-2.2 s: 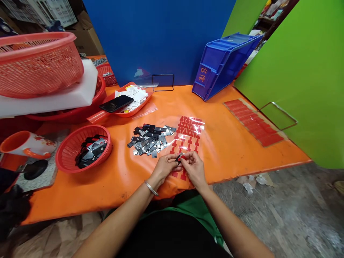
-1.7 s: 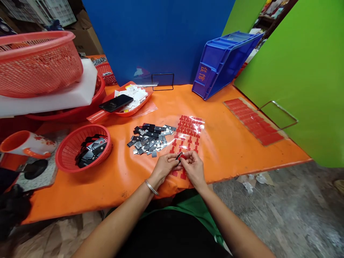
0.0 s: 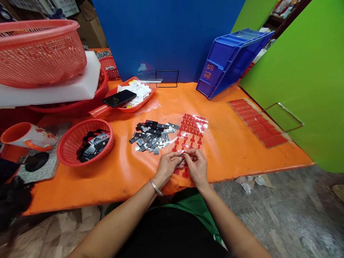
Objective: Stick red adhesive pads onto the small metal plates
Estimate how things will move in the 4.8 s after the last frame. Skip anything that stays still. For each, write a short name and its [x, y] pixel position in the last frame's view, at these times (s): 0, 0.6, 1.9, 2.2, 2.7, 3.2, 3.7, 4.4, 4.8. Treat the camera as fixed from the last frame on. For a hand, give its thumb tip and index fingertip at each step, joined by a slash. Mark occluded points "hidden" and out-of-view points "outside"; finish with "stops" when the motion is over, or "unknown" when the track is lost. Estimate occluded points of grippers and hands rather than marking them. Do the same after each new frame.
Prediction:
small dark metal plate: hidden hidden hidden hidden [138, 136] [158, 162] [156, 163] [159, 152] [174, 128]
left hand: [183, 158]/[183, 154] [184, 157]/[183, 155] [129, 136]/[130, 136] [140, 136]/[142, 133] [141, 135]/[141, 137] [154, 162]/[156, 162] [155, 164]/[156, 162] [159, 154]/[159, 154] [176, 129]/[174, 130]
right hand: [186, 153]/[188, 152] [188, 148]/[187, 158] [182, 153]/[184, 158] [183, 153]/[184, 159] [184, 153]/[183, 158] [166, 164]/[161, 158] [163, 166]/[156, 160] [186, 131]/[185, 133] [188, 127]/[186, 127]

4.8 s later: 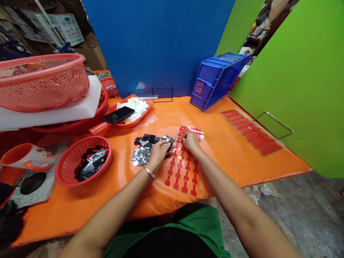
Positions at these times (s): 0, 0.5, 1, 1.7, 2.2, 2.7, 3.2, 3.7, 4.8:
small dark metal plate: [171, 141] [175, 135] [175, 135] [172, 169] stops
red adhesive pad: hidden [184, 138] [189, 136] [178, 166] [175, 169] stops
left hand: [172, 143]/[171, 144] [175, 136]/[175, 136] [177, 135]/[176, 136] [172, 172]/[173, 167] [172, 175]/[174, 169] [172, 174]/[174, 169] [171, 175]/[174, 169] [172, 173]/[174, 169] [174, 172]/[173, 170]
right hand: [184, 139]/[183, 139] [184, 138]/[182, 140] [189, 137]/[189, 138] [177, 166]/[182, 165] [173, 170]/[177, 169] [173, 171]/[176, 170] [174, 171]/[176, 170] [173, 171]/[175, 171] [176, 167]/[176, 169]

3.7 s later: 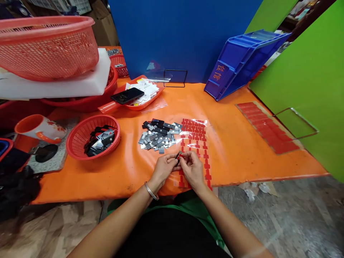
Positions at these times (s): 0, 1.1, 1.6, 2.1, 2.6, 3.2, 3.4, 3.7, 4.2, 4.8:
small dark metal plate: [178, 156] [180, 157] [180, 157] [181, 157] [147, 132] [117, 130] stops
small dark metal plate: hidden hidden hidden hidden hidden hidden [149, 138] [150, 141] [165, 155] [164, 159]
red adhesive pad: [181, 156] [181, 155] [181, 155] [182, 156] [148, 131] [117, 129] stops
left hand: [180, 159]/[182, 155] [181, 158]/[180, 156] [182, 158]/[181, 156] [181, 159]/[181, 157] [142, 134]/[145, 130] [152, 139]/[151, 137] [151, 139]/[151, 137] [150, 142]/[153, 141] [163, 158]/[165, 155] [161, 160]/[163, 161]
right hand: [181, 157]/[182, 157] [185, 154]/[185, 156] [184, 154]/[184, 155] [183, 151]/[183, 157] [186, 150]/[185, 159] [184, 152]/[183, 158] [184, 152]/[184, 158] [178, 157]/[177, 150] [166, 160]/[165, 162] [171, 163]/[164, 156]

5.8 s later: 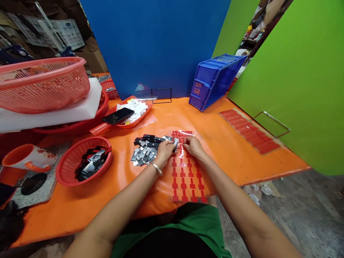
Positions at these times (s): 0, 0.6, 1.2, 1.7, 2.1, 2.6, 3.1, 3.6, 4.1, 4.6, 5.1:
small dark metal plate: [176, 143] [176, 140] [176, 140] [173, 168] [173, 167] [172, 168] [173, 168] [174, 170] [173, 170] [173, 170] [173, 167]
red adhesive pad: hidden [184, 144] [188, 146] [177, 168] [176, 168] [175, 168] [175, 167] stops
left hand: [179, 142]/[176, 144] [179, 141]/[178, 142] [176, 143]/[176, 143] [174, 174]/[174, 167] [175, 174]/[175, 167] [176, 174]/[175, 167] [175, 170]/[175, 168] [175, 170]/[175, 168] [176, 171]/[175, 167] [174, 170]/[175, 168] [171, 167]/[171, 165]
right hand: [186, 144]/[186, 146] [186, 144]/[184, 145] [189, 144]/[192, 144] [176, 169]/[179, 167] [176, 169]/[178, 168] [176, 169]/[178, 168] [176, 169]/[177, 168] [178, 166]/[178, 166] [177, 165]/[178, 167] [174, 165]/[177, 166] [179, 160]/[178, 169]

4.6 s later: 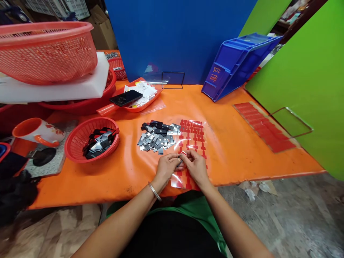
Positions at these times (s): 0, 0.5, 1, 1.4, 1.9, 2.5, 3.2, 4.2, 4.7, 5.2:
small dark metal plate: hidden hidden hidden hidden [160, 152] [161, 162] [114, 122] [190, 135] [193, 131] [193, 131]
left hand: [182, 158]/[183, 156] [180, 155]/[180, 153] [103, 136]/[100, 129] [155, 141]/[152, 139] [158, 153]/[161, 151] [159, 163]/[162, 163] [114, 123]/[111, 123] [191, 138]/[191, 137] [194, 134]/[195, 133] [194, 133]/[195, 132]
right hand: [182, 153]/[185, 155] [188, 148]/[186, 158] [176, 159]/[174, 161] [173, 162]/[171, 165] [174, 162]/[169, 154] [169, 166]/[161, 159] [174, 161]/[169, 159] [202, 135]/[201, 136] [202, 135]/[199, 137] [207, 133]/[208, 135]

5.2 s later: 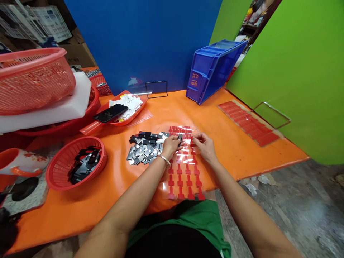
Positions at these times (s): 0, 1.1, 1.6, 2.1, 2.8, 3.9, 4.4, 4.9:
small dark metal plate: [180, 138] [169, 168] [169, 168] [169, 168] [170, 168] [170, 169] [170, 167] [102, 152]
red adhesive pad: [192, 138] [173, 167] [173, 167] [172, 167] [170, 166] [171, 166] [171, 166] [102, 151]
left hand: [182, 140]/[182, 139] [172, 176]/[175, 166] [173, 175]/[174, 165] [174, 173]/[174, 166] [172, 170]/[174, 167] [172, 171]/[174, 167] [172, 170]/[172, 166] [100, 156]/[102, 151]
right hand: [194, 138]/[195, 139] [171, 168]/[175, 167] [171, 168]/[175, 167] [171, 168]/[175, 168] [175, 164]/[174, 165] [173, 165]/[177, 153] [177, 156]/[175, 166] [171, 163]/[173, 170]

